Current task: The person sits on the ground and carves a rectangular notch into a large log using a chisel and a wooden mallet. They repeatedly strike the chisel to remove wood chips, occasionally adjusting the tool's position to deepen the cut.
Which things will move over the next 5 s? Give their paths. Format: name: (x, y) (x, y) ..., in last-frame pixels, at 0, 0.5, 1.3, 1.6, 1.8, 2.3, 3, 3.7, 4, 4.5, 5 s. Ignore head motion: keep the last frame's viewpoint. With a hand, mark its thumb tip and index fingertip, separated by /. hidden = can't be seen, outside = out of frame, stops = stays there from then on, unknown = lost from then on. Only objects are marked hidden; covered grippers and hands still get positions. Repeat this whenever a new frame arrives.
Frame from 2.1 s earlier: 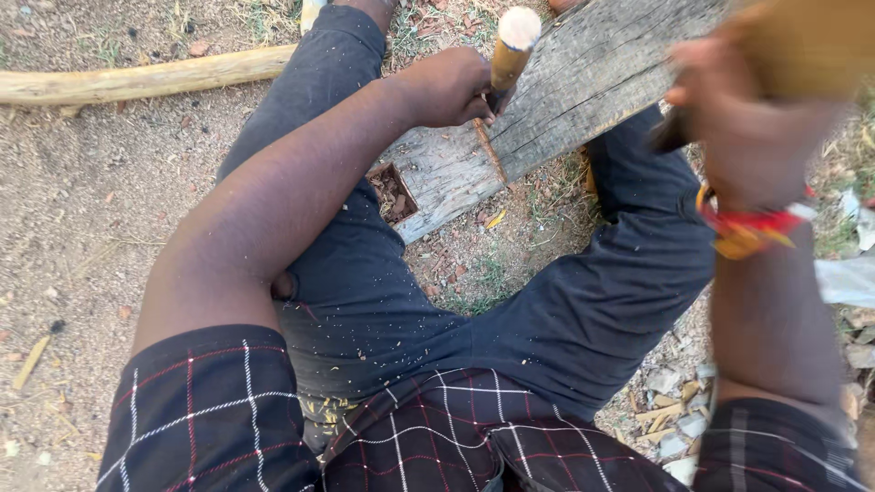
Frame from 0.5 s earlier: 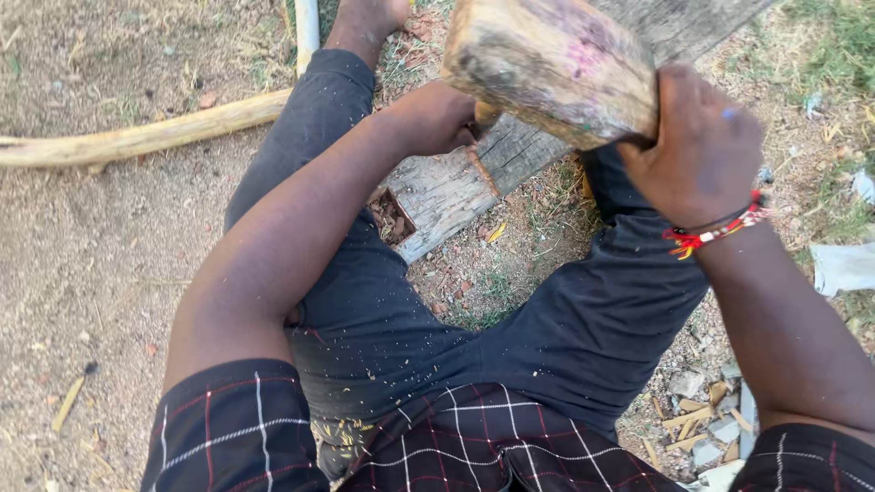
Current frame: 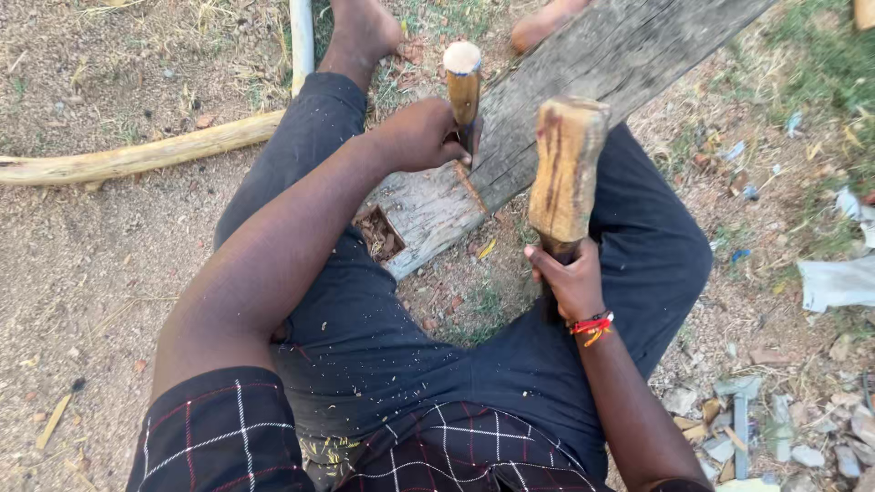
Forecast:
wooden-handled chisel: (465, 101) (474, 112) (458, 74) (471, 84) (472, 86) (508, 114) (485, 105) (491, 112) (491, 121) (492, 135) (481, 106)
wooden mallet: (566, 184) (561, 181) (548, 182) (548, 178) (575, 178) (853, 204) (801, 182) (835, 160) (545, 106) (865, 191) (583, 174)
right hand: (525, 250)/(534, 243) (524, 243)/(525, 242) (529, 241)/(509, 244) (527, 238)/(510, 240) (532, 243)/(524, 240) (767, 221)/(761, 154) (665, 186)/(692, 175) outside/(872, 184) (613, 133)/(646, 109) (711, 154)/(735, 152) (532, 239)/(542, 228)

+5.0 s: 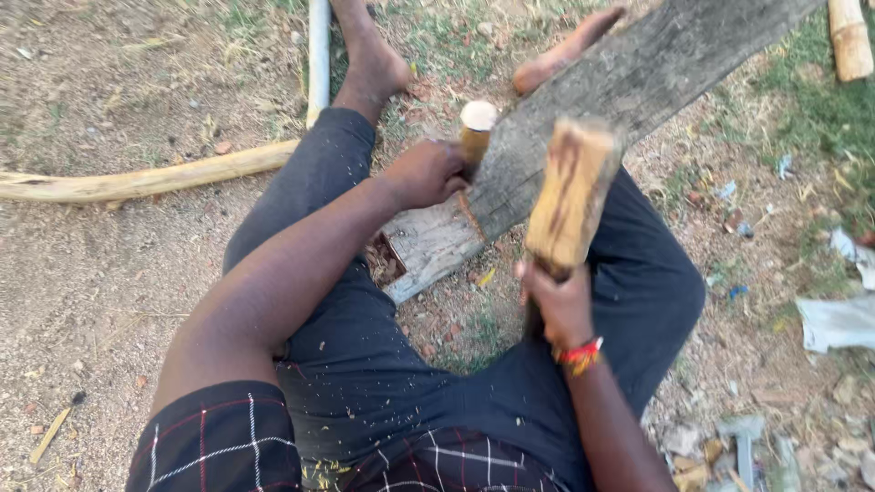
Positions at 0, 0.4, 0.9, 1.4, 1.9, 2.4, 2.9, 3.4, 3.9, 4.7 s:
wooden-handled chisel: (473, 142) (444, 114) (403, 75) (434, 99) (417, 141) (407, 155) (425, 157) (420, 156) (446, 150) (477, 174)
wooden mallet: (569, 205) (480, 288) (478, 267) (471, 267) (464, 267) (466, 269) (513, 262) (548, 250) (546, 251) (697, 244)
left hand: (464, 187)/(466, 179) (459, 146)/(454, 137) (456, 133)/(446, 127) (465, 138)/(452, 129) (468, 149)/(463, 139) (463, 167)/(458, 158) (450, 194)/(449, 180) (459, 202)/(460, 193) (463, 202)/(465, 193) (461, 202)/(468, 189)
right hand: (522, 266)/(531, 256) (473, 353)/(477, 357) (463, 348)/(479, 315) (451, 366)/(470, 310) (439, 361)/(459, 314) (465, 333)/(460, 333) (487, 331)/(487, 325) (507, 314)/(504, 310) (501, 312)/(500, 308) (603, 238)/(625, 221)

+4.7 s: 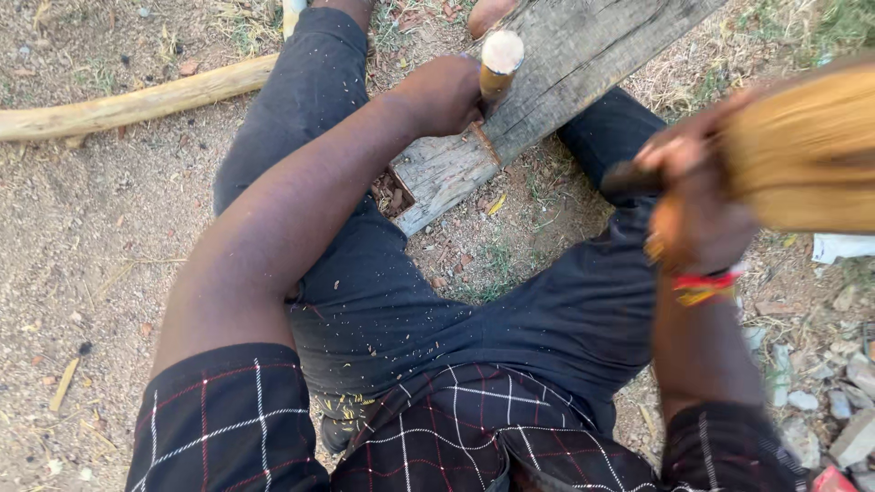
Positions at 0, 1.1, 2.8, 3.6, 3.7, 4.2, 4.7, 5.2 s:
wooden-handled chisel: (495, 78) (504, 84) (523, 79) (513, 94) (523, 90) (519, 90) (504, 74) (515, 66)
wooden mallet: (800, 157) (816, 38) (745, 111) (658, 29) (824, 22) (801, 37) (628, 132) (739, 132)
left hand: (475, 114)/(484, 98) (471, 110)/(477, 98) (497, 118)/(496, 106) (489, 125)/(490, 109) (489, 128)/(490, 113) (491, 131)/(493, 116) (499, 127)/(502, 119) (496, 119)/(495, 108)
right hand: (670, 152)/(701, 130) (686, 64)/outside (749, 65)/(777, 40) (661, 84)/(720, 45) (700, 64)/(759, 25) (647, 103)/(715, 68) (570, 196)/(587, 175) (617, 178)/(631, 168)

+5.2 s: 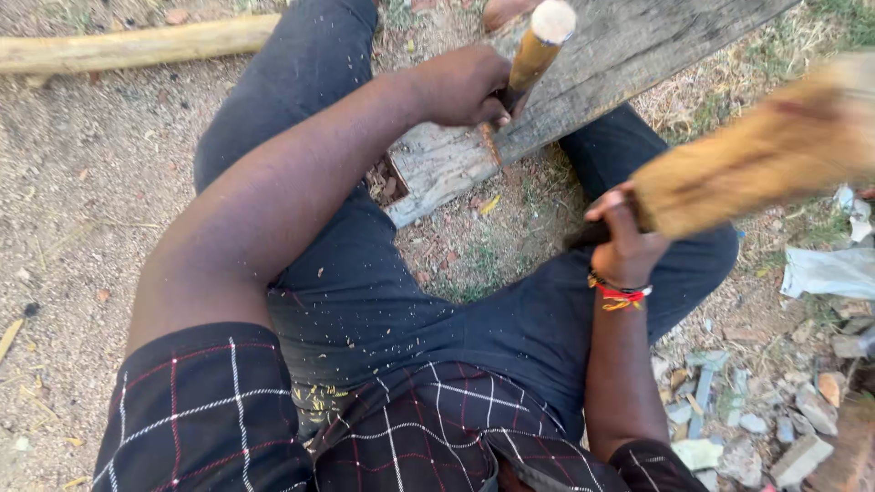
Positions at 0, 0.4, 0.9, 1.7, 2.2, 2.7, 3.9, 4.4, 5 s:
wooden-handled chisel: (530, 63) (546, 87) (539, 98) (532, 94) (532, 97) (528, 101) (543, 79) (545, 111) (526, 114)
wooden mallet: (745, 164) (798, 157) (861, 137) (696, 65) (795, 74) (657, 106) (813, 218) (810, 188) (829, 110)
left hand: (503, 116)/(503, 104) (512, 125)/(513, 115) (506, 132)/(510, 117) (500, 129)/(501, 116) (498, 130)/(499, 117) (497, 139)/(495, 129) (508, 129)/(513, 115) (506, 142)/(514, 126) (497, 143)/(506, 126)
right hand: (617, 194)/(632, 185) (784, 144)/(806, 123) (786, 88)/(812, 90) (702, 125)/(743, 106) (671, 115)/(749, 83) (592, 195)/(614, 180) (846, 178)/(846, 192) (745, 138)/(759, 137) (676, 130)/(705, 127)

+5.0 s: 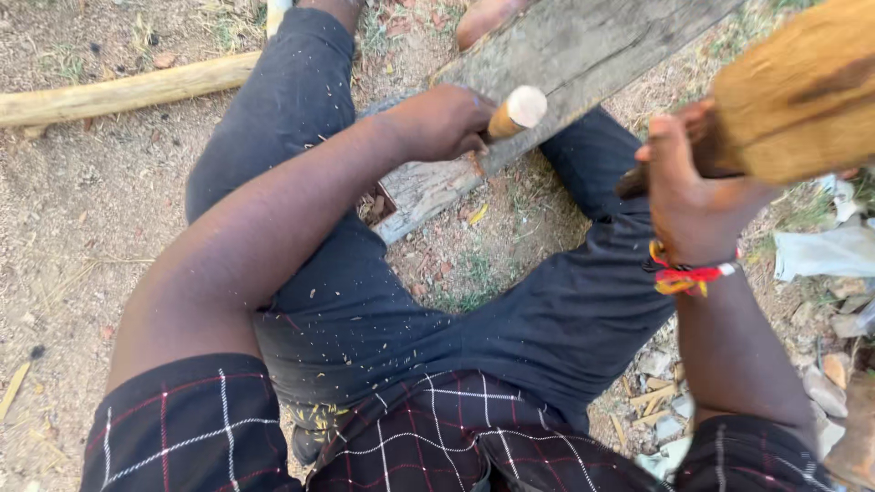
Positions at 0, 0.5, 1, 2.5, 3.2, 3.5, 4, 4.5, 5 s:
wooden-handled chisel: (507, 120) hidden hidden (502, 99) (515, 110) (516, 116) (525, 120) (508, 125) (512, 124)
wooden mallet: (793, 102) (567, 113) (577, 109) (600, 132) (638, 129) outside outside (618, 76) (602, 98)
right hand: (651, 129)/(677, 124) (654, 146)/(692, 111) (630, 162)/(664, 132) (546, 209)/(557, 202) (572, 202)/(591, 184) (808, 173)/(819, 163) (759, 113)/(811, 112) (685, 144)/(731, 132) (683, 144)/(719, 128)

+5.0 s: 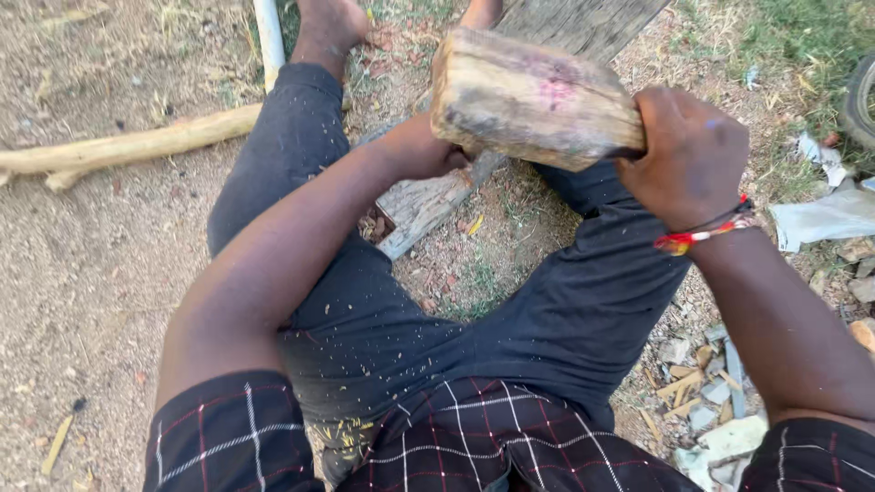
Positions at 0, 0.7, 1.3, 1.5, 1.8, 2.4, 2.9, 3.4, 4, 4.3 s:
wooden-handled chisel: (481, 142) (487, 141) (493, 133) (489, 142) (466, 147) (450, 92) (486, 122) (498, 150) (491, 144) (486, 145)
wooden mallet: (544, 104) (594, 70) (637, 91) (598, 102) (606, 156) (616, 143) (713, 179) (614, 109) (703, 185) (662, 78)
left hand: (468, 165)/(470, 151) (469, 172)/(473, 154) (470, 173)/(472, 157) (468, 176)/(470, 162) (452, 165)/(456, 156) (455, 141)/(456, 135) (472, 172)/(471, 164) (472, 178)/(474, 165) (464, 174)/(475, 160) (464, 169)/(473, 157)
right hand: (624, 130)/(648, 109) (625, 132)/(660, 102) (613, 162)/(656, 127) (620, 180)/(661, 154) (551, 226)/(562, 218) (555, 221)/(559, 218) (593, 232)/(608, 215) (618, 168)/(646, 146) (677, 150)/(705, 143) (621, 128)/(667, 120)

